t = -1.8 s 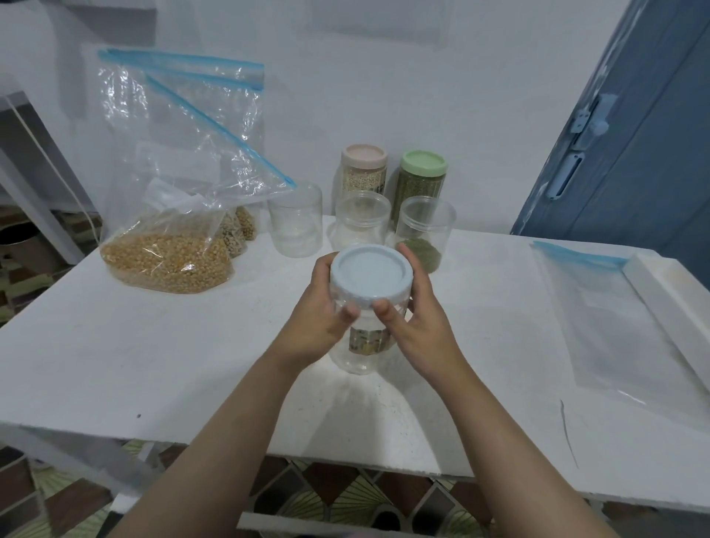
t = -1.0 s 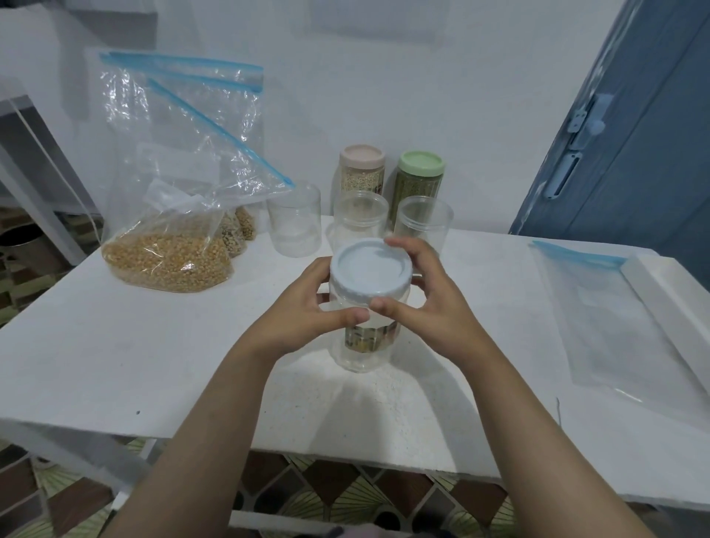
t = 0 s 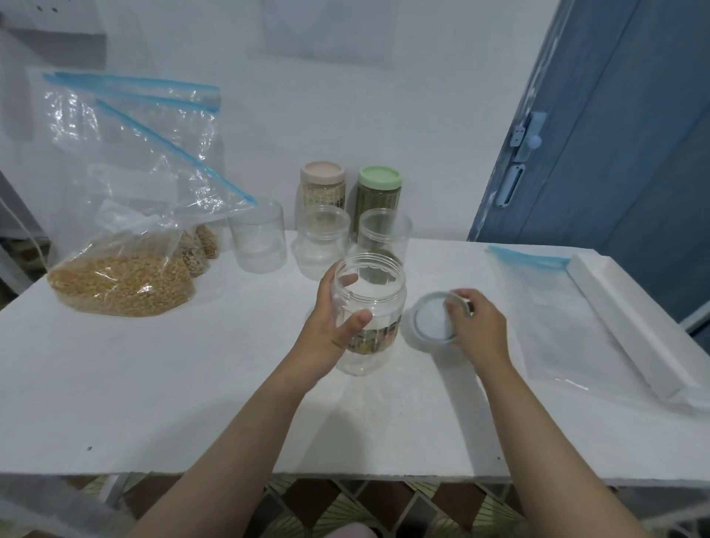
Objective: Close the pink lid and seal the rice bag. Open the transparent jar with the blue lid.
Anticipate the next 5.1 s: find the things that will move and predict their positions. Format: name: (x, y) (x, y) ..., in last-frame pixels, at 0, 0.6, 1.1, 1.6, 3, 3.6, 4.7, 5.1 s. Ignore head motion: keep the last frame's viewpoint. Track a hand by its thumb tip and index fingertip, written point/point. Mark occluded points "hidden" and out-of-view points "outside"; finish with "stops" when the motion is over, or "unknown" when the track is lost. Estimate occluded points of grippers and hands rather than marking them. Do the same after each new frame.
light blue jar lid: (438, 317) (433, 346) stops
zip bag of corn kernels: (136, 235) (136, 235) (136, 235) (136, 235) (192, 242) (227, 292) (172, 281) (174, 287)
left hand: (376, 307)/(348, 260) (362, 297)/(341, 253) (206, 244)/(199, 221) (60, 211)/(54, 201) (95, 221)/(99, 226) (127, 266)/(127, 260) (198, 156)/(216, 136) (217, 149)/(233, 151)
right hand: (452, 300)/(451, 293) (455, 291)/(439, 290) (300, 217)/(285, 224) (183, 220)/(186, 222) (262, 223)/(246, 226) (290, 248)/(293, 246) (235, 166)/(229, 163) (252, 163)/(245, 165)

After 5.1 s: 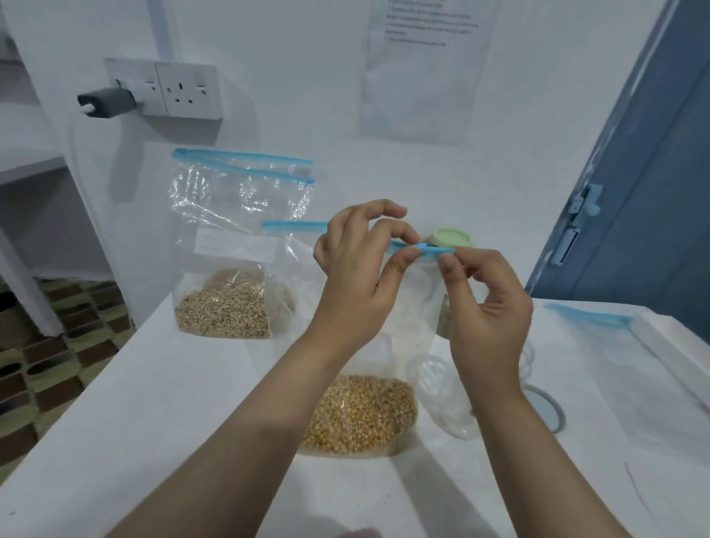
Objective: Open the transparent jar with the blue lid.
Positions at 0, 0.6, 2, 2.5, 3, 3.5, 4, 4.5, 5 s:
zip bag of corn kernels: (357, 361) (357, 348) (320, 315) (330, 351) (320, 345) (312, 339) (312, 306) (313, 325) (320, 338)
left hand: (415, 241)/(418, 241) (276, 237)/(287, 230) (265, 184)/(274, 177) (366, 250)/(362, 250) (328, 271)/(329, 271) (256, 290)/(261, 293) (260, 234)/(265, 238) (247, 278)/(259, 278) (228, 298)/(228, 323)
right hand: (449, 255)/(442, 256) (513, 268)/(506, 268) (434, 284)/(427, 277) (387, 271)/(379, 259) (374, 265)/(370, 261) (367, 253)/(361, 252) (406, 203)/(399, 205) (410, 223)/(402, 223) (427, 261)/(419, 258)

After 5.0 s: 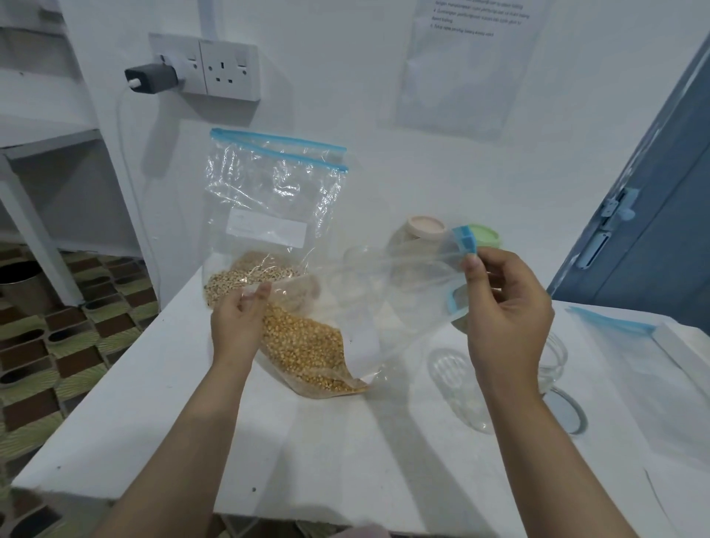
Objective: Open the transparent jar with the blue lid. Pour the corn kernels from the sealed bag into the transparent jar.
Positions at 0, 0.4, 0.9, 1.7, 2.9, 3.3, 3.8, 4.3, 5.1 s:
zip bag of corn kernels: (357, 324) (366, 328) (366, 332) (359, 322) (378, 237) (409, 224) (436, 217) (456, 216) (477, 216)
left hand: (263, 279)/(261, 303) (258, 277)/(264, 285) (262, 284)/(266, 276) (246, 262)/(251, 258) (262, 184)/(278, 192) (276, 144)/(295, 158) (300, 115)/(320, 130) (325, 99)/(344, 114) (340, 75)/(361, 88)
right hand: (475, 254)/(469, 250) (494, 260)/(489, 255) (491, 268)/(485, 261) (490, 255)/(486, 253) (541, 135)/(530, 139) (593, 135)/(585, 139) (635, 147)/(623, 152) (666, 165)/(654, 168) (706, 164)/(691, 170)

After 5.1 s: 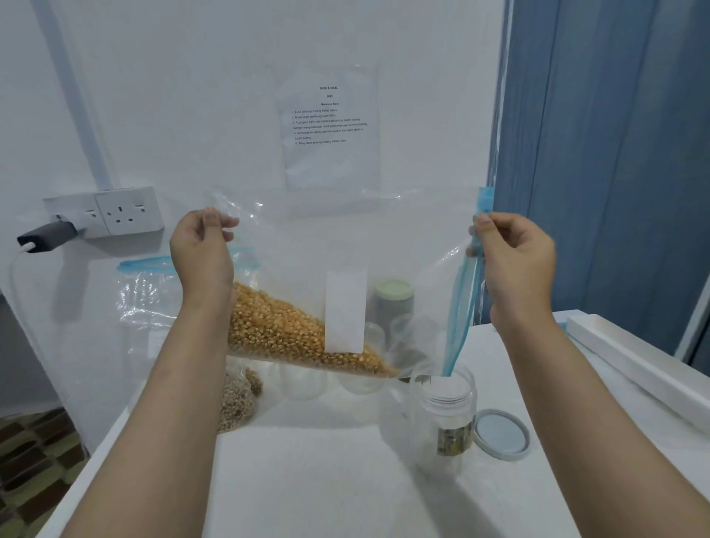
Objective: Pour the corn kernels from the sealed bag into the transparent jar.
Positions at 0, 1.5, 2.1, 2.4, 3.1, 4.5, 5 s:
zip bag of corn kernels: (347, 291) (363, 286) (367, 283) (368, 282) (372, 288) (378, 285) (378, 286)
left hand: (207, 210)/(225, 217) (235, 188)/(254, 195) (241, 182)/(259, 187) (246, 178)/(263, 183) (253, 182)/(249, 175) (262, 167)/(254, 149) (264, 167)/(256, 149)
right hand: (483, 215)/(477, 221) (500, 229)/(496, 231) (503, 229)/(498, 233) (507, 232)/(505, 233) (511, 240)/(510, 237) (518, 242)/(516, 242) (518, 244)/(519, 237)

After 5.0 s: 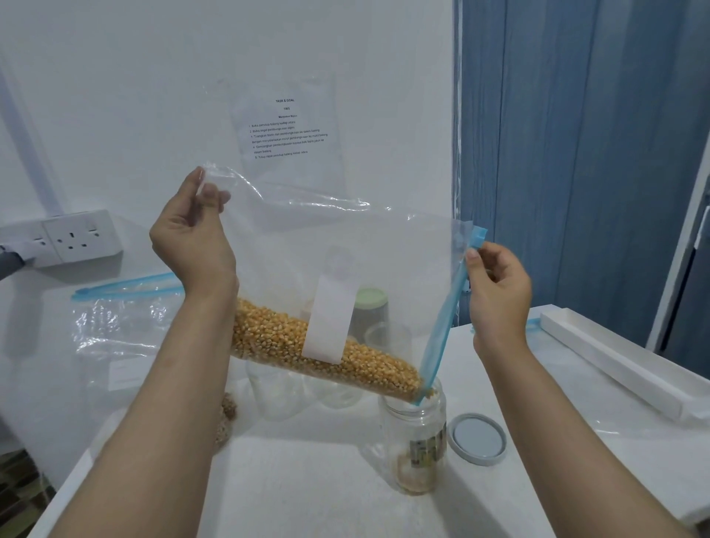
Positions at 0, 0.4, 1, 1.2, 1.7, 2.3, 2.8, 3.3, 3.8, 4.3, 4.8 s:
right hand: (473, 248)/(473, 242) (471, 251)/(489, 218) (470, 251)/(487, 218) (471, 252)/(487, 218) (471, 253)/(488, 219) (472, 253)/(490, 220) (472, 253)/(489, 223) stops

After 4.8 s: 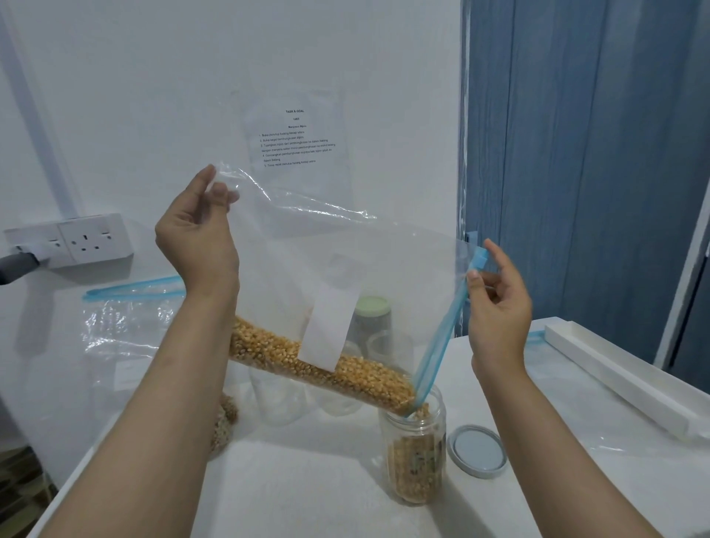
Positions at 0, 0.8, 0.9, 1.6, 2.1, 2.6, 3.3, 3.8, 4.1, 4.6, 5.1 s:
left hand: (218, 185)/(209, 171) (220, 185)/(213, 169) (221, 186)/(214, 170) (219, 191)/(211, 175) (221, 193)/(214, 177) (218, 202)/(214, 188) (221, 203)/(218, 189) (228, 193)/(227, 178) (233, 187)/(231, 173) (236, 183)/(233, 169) (239, 177)/(237, 164)
right hand: (473, 268)/(488, 240) (473, 268)/(486, 241) (473, 269)/(486, 241) (472, 270)/(487, 243) (468, 273)/(480, 242) (461, 275)/(473, 244) (466, 276)/(476, 246) (472, 274)/(478, 248) (477, 273)/(482, 248) stops

